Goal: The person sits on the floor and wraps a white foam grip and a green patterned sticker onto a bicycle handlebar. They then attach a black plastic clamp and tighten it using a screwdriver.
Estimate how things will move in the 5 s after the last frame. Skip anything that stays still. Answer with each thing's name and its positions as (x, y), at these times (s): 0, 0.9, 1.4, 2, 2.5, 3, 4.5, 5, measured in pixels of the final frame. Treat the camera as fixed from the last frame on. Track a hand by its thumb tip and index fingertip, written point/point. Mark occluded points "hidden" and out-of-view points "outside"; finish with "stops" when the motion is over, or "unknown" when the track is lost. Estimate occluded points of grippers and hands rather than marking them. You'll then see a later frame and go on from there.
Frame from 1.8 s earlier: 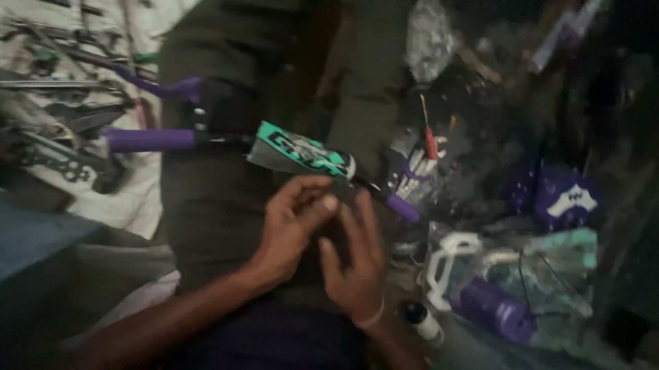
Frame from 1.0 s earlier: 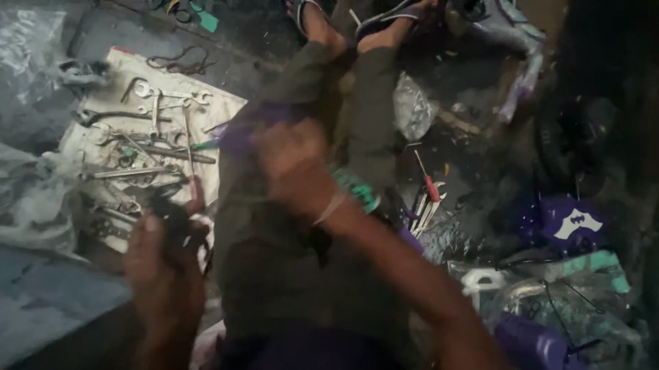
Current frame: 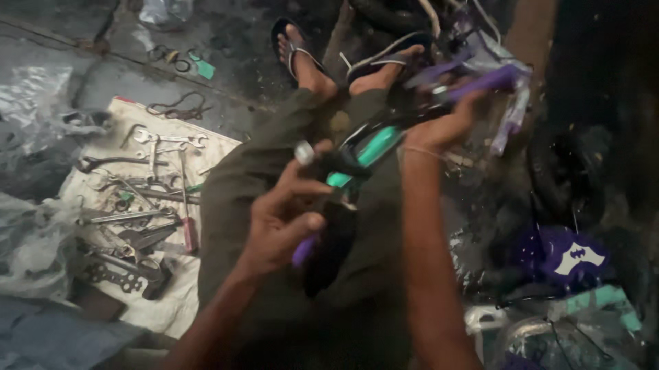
bicycle handlebar with purple grips and green pad: (371, 152) (307, 174) (328, 151) (382, 206) (621, 214) (514, 123) (362, 158) (361, 157)
black plastic clamp: hidden hidden hidden (266, 218) (222, 269) hidden hidden hidden
small metal wedge nut: (304, 154) (316, 183) (307, 168) (259, 201) hidden hidden (288, 168) (289, 167)
left hand: (319, 223)/(327, 194) (331, 204)/(328, 191) (327, 199)/(329, 178) (249, 229)/(268, 201) (174, 232)/(205, 228) (331, 121)/(339, 136) (289, 164)/(297, 169) (288, 166)/(295, 168)
right hand: (479, 96)/(465, 85) (354, 187)/(357, 180) (349, 186)/(342, 187) (372, 278)/(374, 266) (571, 325)/(589, 315) (503, 201)/(509, 192) (352, 176)/(352, 172) (353, 174)/(351, 172)

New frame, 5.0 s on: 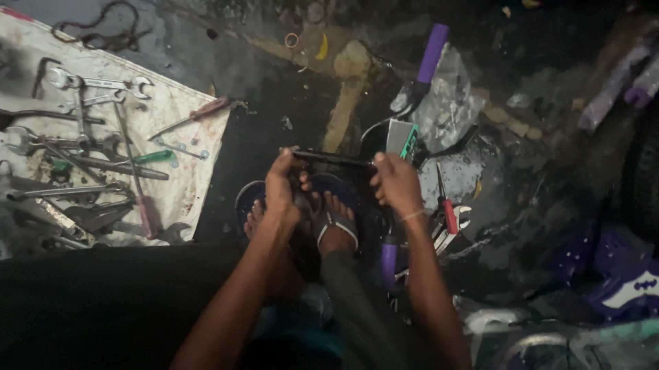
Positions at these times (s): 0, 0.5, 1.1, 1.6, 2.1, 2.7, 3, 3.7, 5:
bicycle handlebar with purple grips and green pad: (391, 154) (396, 153) (398, 153) (397, 153) (402, 153) (400, 157) (400, 157) (433, 146) (365, 151)
black plastic clamp: hidden hidden hidden hidden hidden hidden hidden (289, 130) (353, 142)
long silver stem bolt: hidden hidden (370, 167) (366, 165) (366, 165) (425, 148) (329, 121) (311, 109) (311, 109)
small metal wedge nut: (287, 151) (286, 151) (286, 153) (284, 153) (284, 152) hidden hidden hidden (286, 107)
left hand: (285, 151)/(296, 151) (285, 150)/(296, 151) (284, 150)/(295, 151) (283, 149)/(295, 156) (283, 148)/(297, 157) (259, 130)/(260, 133) (285, 118)/(276, 123) (254, 120)/(265, 118) (340, 136)/(357, 146)
right hand: (377, 165)/(376, 162) (377, 169)/(376, 161) (378, 170)/(378, 163) (377, 168)/(379, 159) (380, 165)/(382, 164) (462, 174)/(458, 169) (370, 134)/(370, 131) (471, 135)/(506, 110) (389, 150)/(391, 135)

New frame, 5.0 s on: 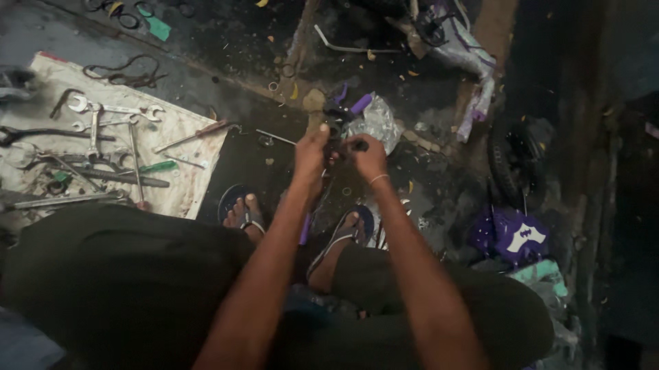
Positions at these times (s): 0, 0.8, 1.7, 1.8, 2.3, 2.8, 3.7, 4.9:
bicycle handlebar with purple grips and green pad: (329, 164) (325, 149) (325, 149) (325, 149) (325, 149) (325, 149) (325, 149) (331, 153)
black plastic clamp: (334, 132) (370, 136) (383, 131) (381, 132) (384, 136) (382, 131) (377, 138) (383, 149)
left hand: (325, 127)/(336, 136) (363, 127)/(371, 131) (374, 130)/(372, 127) (375, 133)/(372, 130) (378, 135)/(373, 133) (374, 132)/(368, 129) (374, 132)/(368, 133) (378, 137)/(378, 139)
right hand: (351, 152)/(351, 141) (375, 134)/(385, 127) (390, 135)/(393, 125) (385, 144)/(393, 129) (384, 143)/(394, 129) (383, 138)/(392, 124) (387, 139)/(392, 122) (421, 229)/(420, 220)

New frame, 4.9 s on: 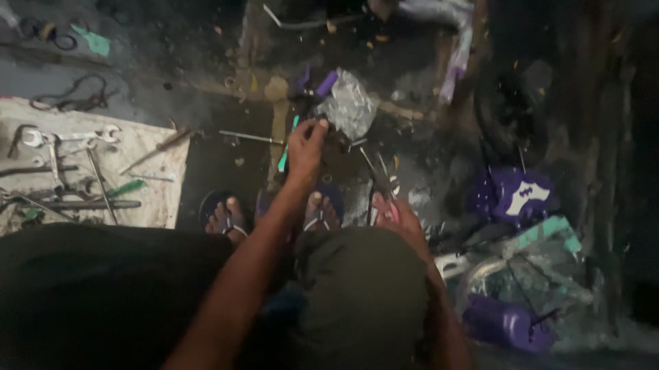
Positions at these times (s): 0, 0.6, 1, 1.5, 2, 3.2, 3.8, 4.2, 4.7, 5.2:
black plastic clamp: (332, 136) (326, 134) (331, 132) (325, 130) (322, 131) (313, 138) (327, 138) (324, 139) (320, 138) (316, 136)
pink-handled pliers: (384, 192) (344, 161) (342, 152) (338, 155) (334, 151) (321, 163) (338, 157) (341, 158) (336, 157) (329, 157)
left hand: (323, 124)/(326, 126) (323, 125)/(326, 129) (322, 126)/(324, 127) (319, 126)/(323, 128) (294, 124)/(316, 125) (299, 128)/(318, 132) (315, 131)/(315, 129) (314, 128)/(315, 128) (314, 130)/(313, 131) (311, 129)/(310, 132)
right hand: (381, 214)/(380, 205) (339, 168)/(347, 160) (347, 157)/(352, 148) (340, 160)/(348, 153) (333, 154)/(340, 145) (322, 178)/(327, 173) (347, 160)/(350, 156) (335, 170)/(339, 169) (334, 171)/(340, 169) (328, 172)/(330, 164)

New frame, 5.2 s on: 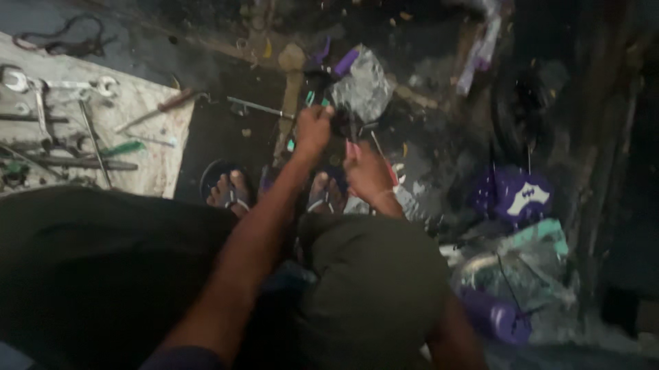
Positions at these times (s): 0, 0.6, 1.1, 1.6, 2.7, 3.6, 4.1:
pink-handled pliers: (353, 144) (361, 139) (363, 137) (357, 144) hidden hidden (360, 231)
left hand: (335, 113)/(332, 116) (333, 111)/(331, 118) (332, 113)/(331, 111) (330, 112)/(328, 112) (329, 116)/(325, 121) (343, 140)/(327, 114) (338, 140)/(330, 113)
right hand: (350, 160)/(353, 152) (352, 147)/(355, 153) (351, 150)/(354, 149) (350, 153)/(351, 153) (401, 200)/(400, 194) (562, 180)/(566, 168) (345, 135)/(341, 122)

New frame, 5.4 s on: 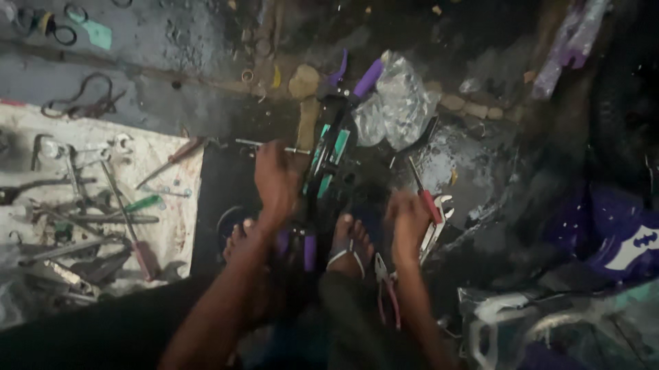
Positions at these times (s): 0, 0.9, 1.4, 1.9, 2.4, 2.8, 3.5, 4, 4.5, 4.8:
bicycle handlebar with purple grips and green pad: (329, 161) (329, 161) (329, 161) (329, 161) (384, 103) (377, 159) stops
black plastic clamp: hidden hidden hidden hidden (353, 103) (353, 170) (343, 182) (338, 176) stops
long silver stem bolt: (273, 146) (267, 202) (256, 216) (249, 218) (473, 219) (423, 196) hidden hidden hidden hidden
small metal wedge nut: (248, 153) (248, 153) (263, 147) hidden hidden hidden hidden (278, 176) stops
left hand: (291, 160)/(284, 146) (247, 198)/(253, 184) (258, 154)/(262, 145) (361, 195)/(356, 166) (305, 101)/(323, 104) (304, 156)/(316, 161) (295, 164)/(297, 170) (274, 178)/(270, 170) (262, 167)/(277, 175) (272, 167)/(283, 171)
right hand: (400, 192)/(394, 199) (304, 226)/(298, 228) (276, 211)/(273, 202) (282, 233)/(278, 226) (468, 255)/(468, 245) (454, 220)/(453, 208) (357, 182)/(352, 157) (350, 182)/(348, 167) stops

